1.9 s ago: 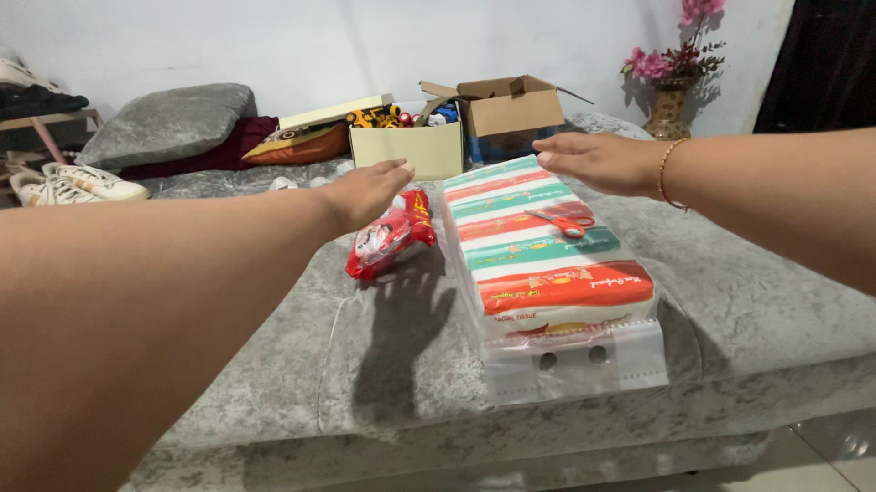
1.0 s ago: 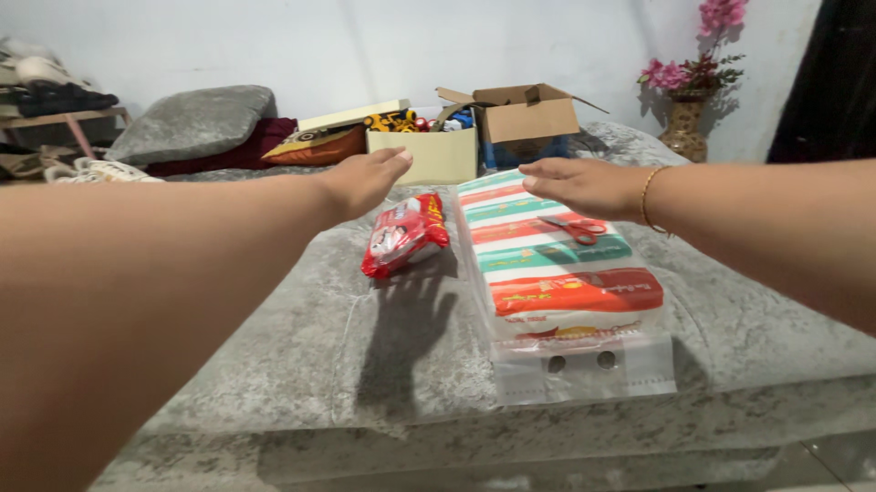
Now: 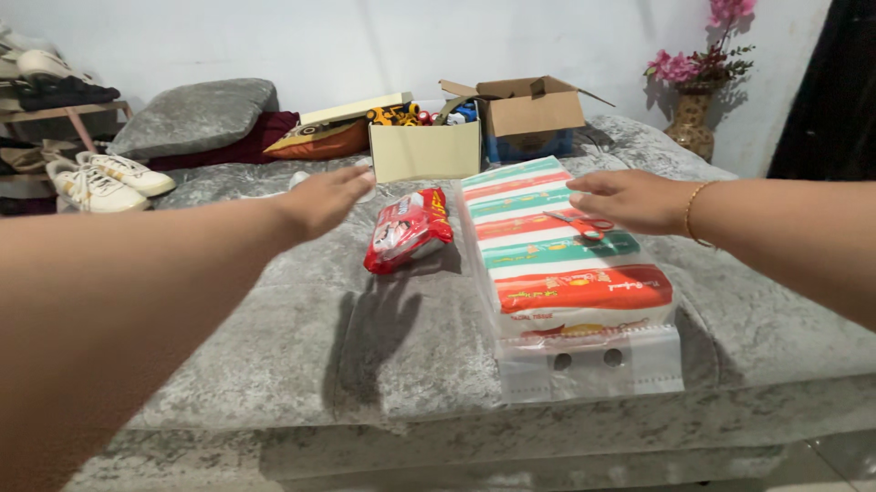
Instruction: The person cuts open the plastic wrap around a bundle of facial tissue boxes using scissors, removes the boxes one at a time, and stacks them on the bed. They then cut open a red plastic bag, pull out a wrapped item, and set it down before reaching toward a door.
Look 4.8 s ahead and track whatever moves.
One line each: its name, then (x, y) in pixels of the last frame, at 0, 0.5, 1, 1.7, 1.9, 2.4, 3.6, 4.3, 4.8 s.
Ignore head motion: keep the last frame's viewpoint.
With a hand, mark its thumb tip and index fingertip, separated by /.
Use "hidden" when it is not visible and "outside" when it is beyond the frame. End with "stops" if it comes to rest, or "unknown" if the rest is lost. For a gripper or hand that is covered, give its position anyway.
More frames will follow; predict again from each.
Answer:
orange-handled scissors: (583, 224) (583, 224) (583, 226) (583, 227) (583, 232) (591, 235) (682, 98) (627, 126) (620, 123)
plastic-wrapped tissue bundle: (557, 246) (557, 246) (557, 246) (557, 246) (557, 246) (554, 245) (498, 148) stops
clear plastic handle strip: (590, 365) (590, 365) (590, 365) (590, 365) (590, 365) (610, 357) (512, 48) stops
orange and white tissue pack: (584, 299) (584, 299) (584, 299) (584, 299) (584, 299) (591, 298) (500, 123) (504, 108) (503, 111)
left hand: (371, 179)/(363, 168) (433, 181)/(426, 167) (421, 190)/(413, 176) (497, 396)/(589, 367) (511, 367)/(576, 355) (533, 334)/(542, 330) (440, 47)/(428, 58) (445, 23)/(441, 36) (439, 29)/(436, 46)
right hand: (574, 203)/(571, 187) (579, 203)/(573, 186) (549, 212)/(547, 195) (594, 239)/(608, 230) (600, 243)/(610, 234) (613, 237)/(626, 236) (680, 152)/(695, 102) (654, 167)/(690, 114) (650, 150)/(691, 130)

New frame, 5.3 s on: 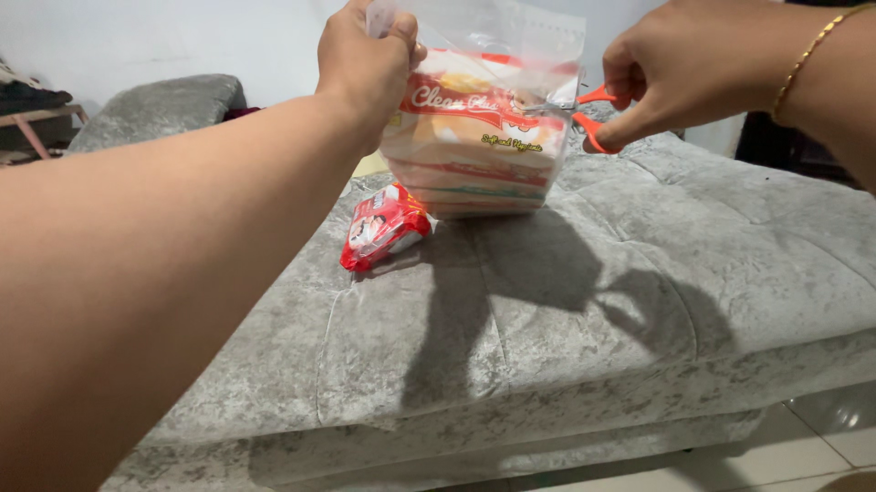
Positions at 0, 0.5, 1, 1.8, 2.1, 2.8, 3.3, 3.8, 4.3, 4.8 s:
orange-handled scissors: (575, 111) (576, 108) (568, 117) (562, 118) (561, 109) (555, 105) (538, 93) (526, 110) (511, 126) (503, 126)
plastic-wrapped tissue bundle: (476, 134) (478, 134) (483, 140) (488, 150) (487, 149) (492, 149) (484, 143) (490, 148) (496, 156) (490, 156)
clear plastic handle strip: (486, 27) (480, 29) (501, 34) (532, 62) (533, 56) (531, 43) (519, 55) (528, 53) (517, 67) (506, 25)
orange and white tissue pack: (480, 101) (484, 103) (487, 111) (498, 125) (497, 122) (502, 121) (492, 110) (492, 124) (495, 138) (490, 138)
left hand: (408, 19)/(407, 29) (414, 18)/(413, 28) (449, 20)/(442, 16) (506, 95)/(488, 85) (505, 88)/(490, 85) (509, 87)/(495, 82) (502, 76)/(480, 66) (514, 83)/(496, 81) (514, 89)/(503, 80) (492, 46)/(490, 53)
right hand: (602, 149)/(646, 114) (603, 142)/(652, 108) (605, 158)/(647, 121) (595, 155)/(649, 129) (599, 137)/(636, 125) (589, 135)/(626, 97) (566, 122)/(597, 94) (554, 142)/(592, 107) (526, 151)/(561, 117) (523, 154)/(548, 120)

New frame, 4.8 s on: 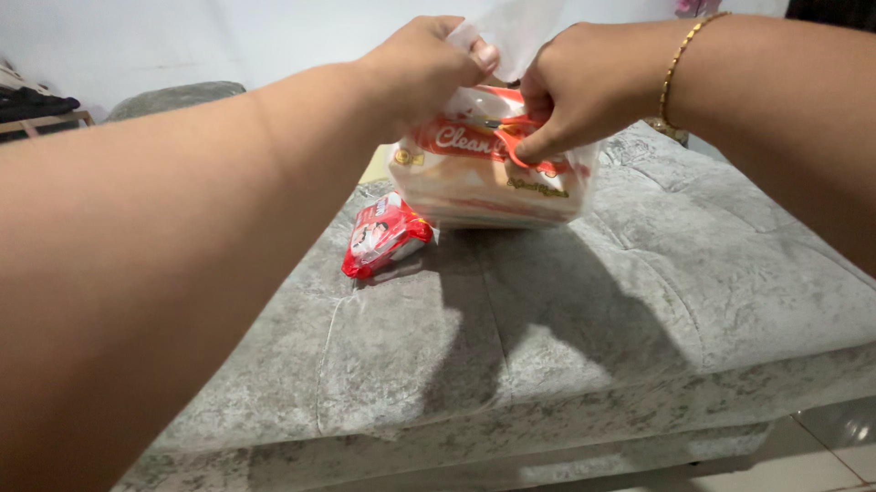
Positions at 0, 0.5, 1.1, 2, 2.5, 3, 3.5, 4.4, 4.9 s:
orange-handled scissors: (506, 134) (522, 144) (527, 126) (496, 145) (490, 185) (486, 216) (480, 254) (594, 173) (681, 263)
plastic-wrapped tissue bundle: (493, 164) (508, 172) (531, 168) (542, 188) (530, 208) (517, 224) (513, 234) stops
clear plastic handle strip: (509, 34) (466, 122) (495, 170) (464, 151) (466, 143) (375, 173) (332, 199) (312, 267) (312, 267)
orange and white tissue pack: (493, 146) (508, 165) (529, 154) (548, 179) (533, 213) (527, 253) (531, 285) stops
left hand: (496, 54)/(493, 62) (457, 140)/(459, 93) (471, 101)/(473, 79) (498, 101)/(488, 90) (484, 84)/(474, 77) (344, 173)/(335, 166) (289, 196)/(298, 204) (532, 307)/(524, 234) (505, 302)/(525, 247)
right hand: (527, 162)/(551, 129) (556, 172)/(582, 150) (546, 166)/(572, 129) (513, 174)/(542, 144) (508, 178)/(493, 159) (511, 233)/(533, 224) (503, 272)/(528, 270) (579, 186)/(599, 199) (692, 286)/(726, 286)

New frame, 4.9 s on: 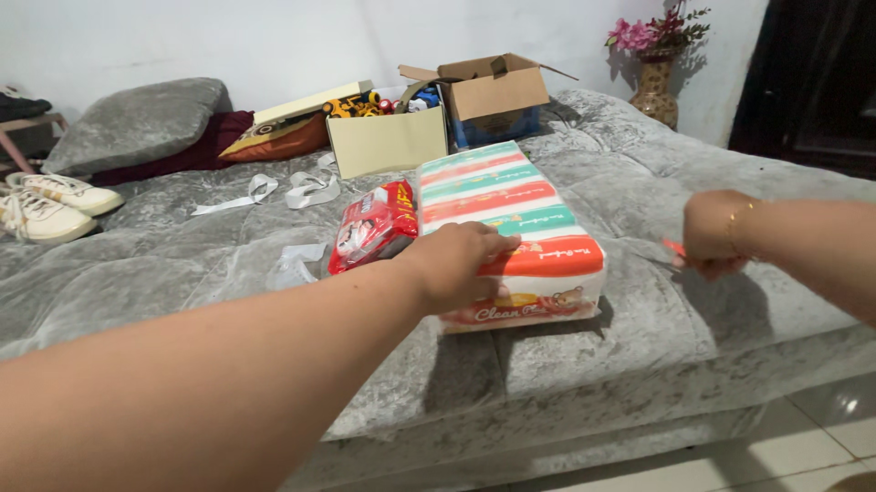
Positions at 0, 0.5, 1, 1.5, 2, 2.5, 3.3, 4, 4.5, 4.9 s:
orange-handled scissors: (673, 249) (652, 267) (640, 267) stops
plastic-wrapped tissue bundle: (502, 225) (502, 225) (502, 225) (501, 226) (500, 224) (502, 225) (501, 223) (500, 169) (505, 166) (495, 175)
orange and white tissue pack: (523, 280) (523, 280) (523, 280) (521, 278) (519, 282) (520, 279) (516, 267) (500, 176) (505, 170) (495, 177)
left hand: (497, 296)/(515, 239) (504, 288)/(514, 249) (500, 301)/(503, 265) (497, 274)/(490, 264) (501, 247)/(482, 247) (472, 294)/(434, 240) (459, 281)/(454, 234) (416, 137)/(411, 142) (424, 121)/(421, 141) (420, 133)/(424, 155)
right hand: (684, 271)/(718, 270) (674, 286)/(701, 270) (664, 281)/(683, 270) (637, 235)/(632, 231) (521, 286)/(528, 242) (546, 237)/(550, 221) (580, 236)/(558, 219) (557, 121)/(557, 100) (524, 197)/(499, 120) (514, 225)/(477, 123)

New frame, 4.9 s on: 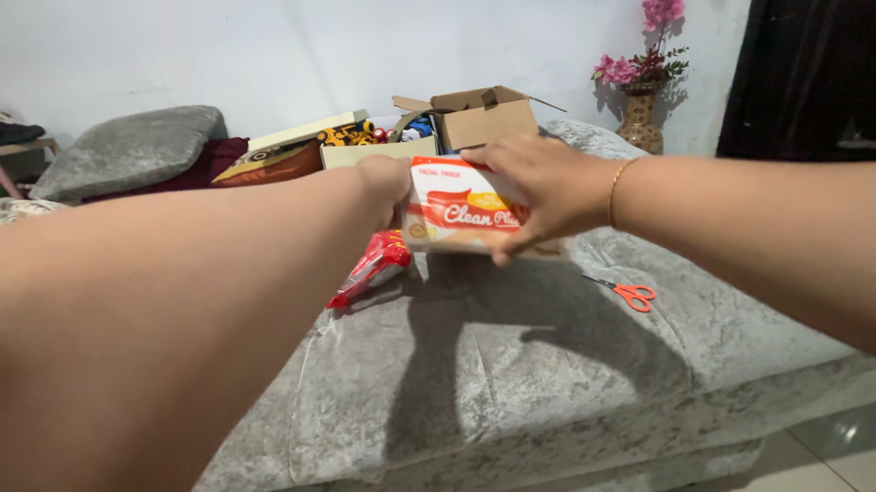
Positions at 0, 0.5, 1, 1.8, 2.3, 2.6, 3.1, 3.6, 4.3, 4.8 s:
plastic-wrapped tissue bundle: (486, 204) (488, 223) (519, 212) (519, 220) (519, 220) (516, 232) (504, 253) (498, 255) (500, 290) (493, 274)
orange and white tissue pack: (486, 206) (491, 237) (530, 216) (537, 230) (532, 235) (527, 248) (521, 301) (519, 323) (488, 168) (496, 153)
green and white tissue pack: hidden hidden hidden hidden hidden hidden hidden (507, 257) (504, 287) (504, 287)
left hand: (413, 163)/(416, 184) (416, 197)/(414, 213) (445, 174)/(445, 195) (464, 181)/(452, 198) (449, 193)/(439, 212) (437, 210)/(423, 226) (440, 237)/(433, 236) (428, 279)/(434, 250) (445, 251)/(434, 229) (416, 148)/(444, 180)
right hand: (505, 254)/(468, 154) (517, 273)/(493, 200) (540, 259)/(479, 219) (468, 244)/(472, 214) (465, 264)/(481, 259) (470, 305)/(476, 293) (485, 295)/(461, 248) (489, 350)/(469, 291) (532, 99)/(514, 93) (555, 113)/(549, 125)

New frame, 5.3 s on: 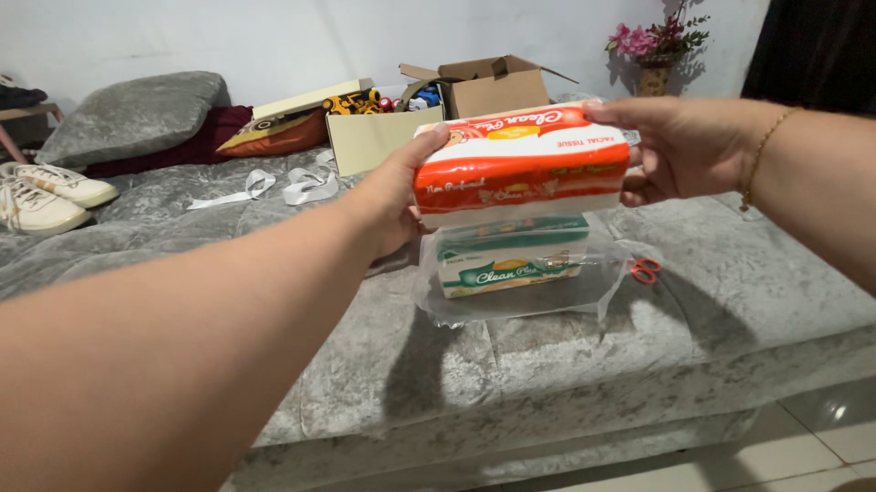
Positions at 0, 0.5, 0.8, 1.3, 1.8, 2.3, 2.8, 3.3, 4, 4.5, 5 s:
plastic-wrapped tissue bundle: (509, 249) (509, 249) (509, 249) (509, 249) (509, 249) (496, 216) (495, 211) (493, 204) (505, 245) stops
orange and white tissue pack: (521, 164) (520, 145) (593, 132) (625, 199) (610, 194) stops
green and white tissue pack: (512, 258) (512, 258) (512, 258) (512, 258) (512, 258) (504, 255) (506, 254) (514, 258) (521, 113) (508, 125) (524, 142)
left hand: (438, 127)/(458, 147) (385, 131)/(411, 165) (494, 293)/(469, 225) (473, 278)/(467, 228) (453, 282)/(460, 222) (433, 229)/(453, 173) (428, 247)/(459, 238) (418, 259)/(444, 219) (478, 141)/(498, 164) (483, 113)/(505, 144) (471, 237)/(468, 213)
right hand: (591, 110)/(581, 145) (603, 122)/(595, 136) (642, 121)/(642, 147) (674, 192)/(675, 209) (583, 151)/(595, 129) (501, 275)/(472, 214) (495, 286)/(471, 237) (500, 295)/(460, 234) (558, 53)/(546, 48) (552, 148)/(530, 160) (558, 165)/(544, 174)

